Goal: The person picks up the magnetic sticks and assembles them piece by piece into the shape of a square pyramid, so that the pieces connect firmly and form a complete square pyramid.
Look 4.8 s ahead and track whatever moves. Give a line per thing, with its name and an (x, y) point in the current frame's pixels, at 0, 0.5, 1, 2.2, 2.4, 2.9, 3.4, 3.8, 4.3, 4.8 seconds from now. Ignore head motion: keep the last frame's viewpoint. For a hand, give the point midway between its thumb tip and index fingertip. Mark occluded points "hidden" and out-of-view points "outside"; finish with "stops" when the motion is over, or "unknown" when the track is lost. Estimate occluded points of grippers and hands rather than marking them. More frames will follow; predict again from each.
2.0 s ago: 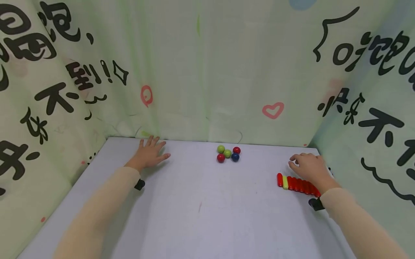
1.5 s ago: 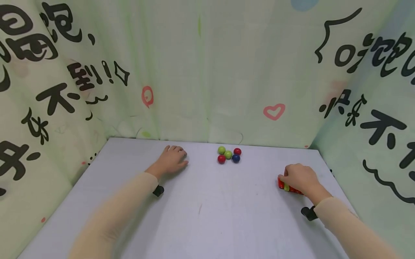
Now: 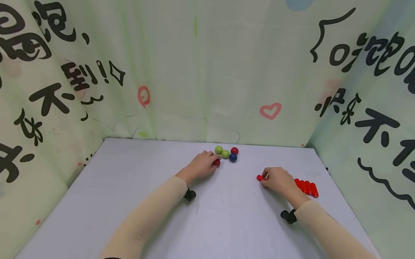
red magnetic ball: (217, 163) (210, 167) (207, 182) (208, 192) stops
red magnetic stick: (262, 179) (252, 181) (243, 185) (226, 195) (224, 195) (221, 197) stops
left hand: (224, 161) (216, 165) (212, 181) (215, 191) (216, 192) stops
right hand: (267, 180) (257, 182) (248, 185) (230, 194) (228, 195) (227, 197) (226, 197) (226, 196) (230, 194) (238, 178)

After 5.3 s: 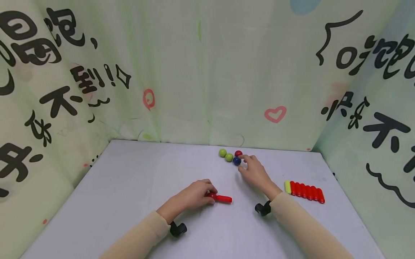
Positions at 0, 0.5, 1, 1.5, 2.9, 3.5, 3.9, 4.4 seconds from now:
blue magnetic ball: (237, 161) (237, 164) (238, 171) (242, 183) (236, 198) (236, 200) (232, 204) (223, 211)
right hand: (244, 161) (242, 165) (240, 172) (243, 184) (242, 191) (279, 184) (290, 186) (289, 184)

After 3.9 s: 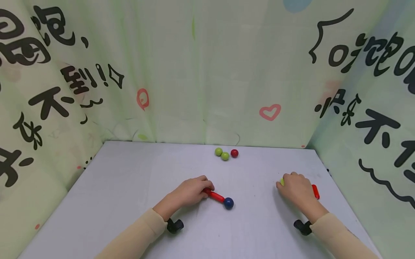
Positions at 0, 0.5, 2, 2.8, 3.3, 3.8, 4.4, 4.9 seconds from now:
red magnetic ball: (206, 191) (207, 191) (211, 186) (215, 186) stops
blue magnetic ball: (228, 203) (220, 210) (215, 210) stops
yellow-green magnetic stick: (282, 182) (281, 181) (262, 183) (242, 185) (231, 187) stops
left hand: (216, 192) (216, 191) (219, 204) stops
right hand: (286, 184) (285, 182) (263, 182) (243, 185) (233, 186) (231, 187) (236, 186) (252, 184)

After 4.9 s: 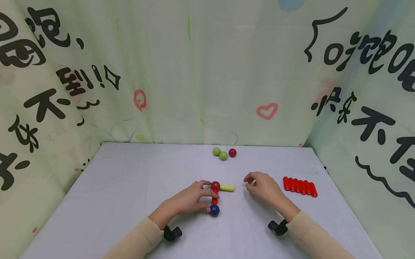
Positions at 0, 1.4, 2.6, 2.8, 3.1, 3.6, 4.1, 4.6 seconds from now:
red magnetic ball: (215, 186) (206, 200) stops
blue magnetic ball: (214, 210) (224, 213) (228, 212) stops
yellow-green magnetic stick: (227, 188) (210, 190) stops
red magnetic stick: (286, 183) (278, 183) hidden hidden hidden (270, 188) stops
green magnetic ball: (223, 155) (223, 155) (223, 155) (223, 155) (223, 156) (222, 162) (215, 173) (212, 179)
right hand: (250, 183) (279, 182) (256, 174) (244, 164) (231, 158) (228, 160) (223, 172) (219, 179)

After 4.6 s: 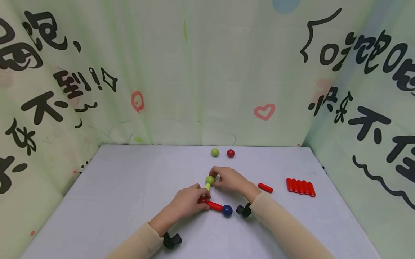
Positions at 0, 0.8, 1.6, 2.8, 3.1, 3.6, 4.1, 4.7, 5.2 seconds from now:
red magnetic stick: (265, 188) hidden hidden (224, 180) (218, 180) (218, 181) (219, 183) stops
left hand: (214, 202) (215, 202) (214, 196) (216, 199) (216, 200) (215, 189) (218, 181) (217, 182) (220, 184)
right hand: (217, 179) (247, 177) (266, 186) (227, 181) (222, 181) (222, 180) (223, 180) (227, 160) (221, 151)

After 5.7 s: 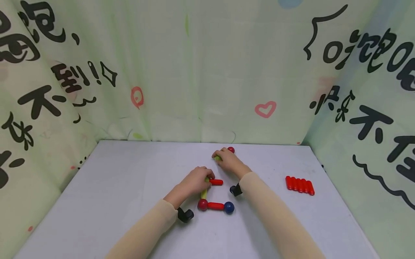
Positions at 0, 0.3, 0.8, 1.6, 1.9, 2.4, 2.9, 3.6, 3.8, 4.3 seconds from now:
red magnetic ball: (202, 205) (202, 205) (202, 205) (205, 211) (207, 212) (222, 214) (231, 218) (232, 221) (232, 221) (234, 219)
red magnetic stick: (216, 206) (216, 206) (216, 206) (218, 210) (220, 209) (228, 203) (235, 206) stops
blue magnetic ball: (229, 208) (229, 208) (229, 208) (231, 210) (231, 205) (234, 193) (238, 194) (236, 193) stops
yellow-green magnetic stick: (204, 194) (204, 194) (204, 194) (205, 199) (203, 200) (211, 207) (219, 214) stops
red magnetic stick: (216, 182) (216, 182) (216, 181) (216, 184) (210, 183) (206, 187) (208, 197) stops
green magnetic ball: (207, 180) (206, 181) (206, 181) (207, 184) (204, 190) (199, 200) (205, 209) stops
green magnetic ball: (218, 159) (228, 170) (227, 181) (226, 183) (218, 178) (209, 179) (210, 185) stops
red magnetic stick: (289, 183) (289, 183) (289, 183) hidden hidden (269, 179) (232, 179) (226, 191) stops
right hand: (221, 160) (230, 171) (228, 181) (288, 180) (292, 180) (275, 180) (237, 179) (236, 193) stops

